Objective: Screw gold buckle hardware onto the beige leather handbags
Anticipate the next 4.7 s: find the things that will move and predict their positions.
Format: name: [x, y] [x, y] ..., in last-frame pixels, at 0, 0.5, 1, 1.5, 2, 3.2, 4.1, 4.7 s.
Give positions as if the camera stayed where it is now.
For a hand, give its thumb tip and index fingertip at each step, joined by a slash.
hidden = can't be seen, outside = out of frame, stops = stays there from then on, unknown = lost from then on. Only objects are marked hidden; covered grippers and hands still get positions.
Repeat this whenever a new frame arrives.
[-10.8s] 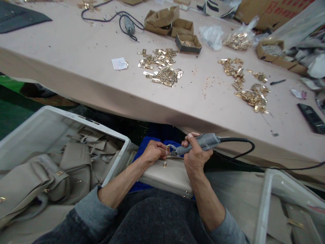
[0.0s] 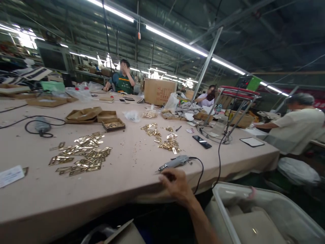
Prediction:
gold buckle piece: hidden hidden [139, 181] outside outside outside outside outside
right hand: [161, 177]/[161, 175] [175, 150]/[176, 150] [141, 181]/[139, 179] outside outside outside outside outside

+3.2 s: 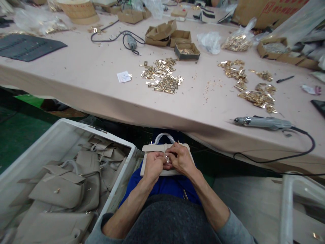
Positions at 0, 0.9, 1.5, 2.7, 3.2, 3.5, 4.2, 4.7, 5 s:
beige leather handbag: [167, 161] [169, 162] [169, 165] [167, 165] [168, 165] [168, 165] [169, 169] stops
gold buckle piece: [167, 159] [168, 153] [170, 149] [168, 150] [169, 150] [169, 150] [171, 154] [170, 152] [170, 149]
left hand: [168, 159]/[168, 157] [166, 153]/[170, 153] [172, 150]/[175, 148] [171, 151]/[170, 150] [171, 151]/[170, 150] [170, 150]/[170, 149] [170, 156]/[169, 153] [171, 153]/[170, 151] [171, 152]/[169, 149]
right hand: [170, 153]/[165, 154] [169, 154]/[169, 158] [173, 147]/[174, 157] [168, 144]/[171, 150] [169, 144]/[171, 151] [169, 144]/[172, 150] [169, 147]/[172, 156] [169, 146]/[170, 154] [169, 152]/[170, 154]

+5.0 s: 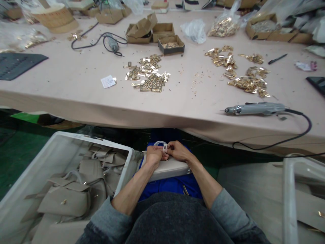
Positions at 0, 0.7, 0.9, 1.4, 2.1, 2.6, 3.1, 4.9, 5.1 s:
beige leather handbag: [167, 167] [166, 167] [166, 167] [166, 166] [166, 177] [166, 160] [165, 162] hidden hidden
gold buckle piece: [165, 148] [164, 150] [165, 150] [167, 150] [168, 156] [164, 152] [161, 151] hidden [161, 149]
gold slotted backing plate: hidden hidden hidden hidden hidden hidden hidden [146, 104] [165, 142]
left hand: [167, 151]/[165, 149] [165, 152]/[165, 150] [166, 152]/[165, 149] [169, 151]/[168, 151] [164, 157]/[167, 158] [160, 157]/[162, 153] [159, 156]/[163, 155] unknown
right hand: [165, 151]/[166, 152] [164, 151]/[167, 153] [163, 147]/[166, 150] [165, 144]/[167, 149] [170, 158]/[168, 161] [152, 108]/[149, 107] [154, 90]/[152, 90] [150, 108]/[149, 110] [165, 140]/[164, 138]

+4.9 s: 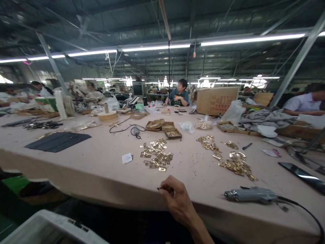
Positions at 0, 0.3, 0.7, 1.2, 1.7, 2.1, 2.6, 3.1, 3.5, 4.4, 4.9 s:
gold slotted backing plate: [159, 188] [175, 240] outside outside outside outside outside outside outside outside outside
right hand: [162, 192]/[162, 195] [174, 236]/[172, 234] [174, 237]/[173, 237] outside outside outside outside outside outside outside outside/[173, 242]

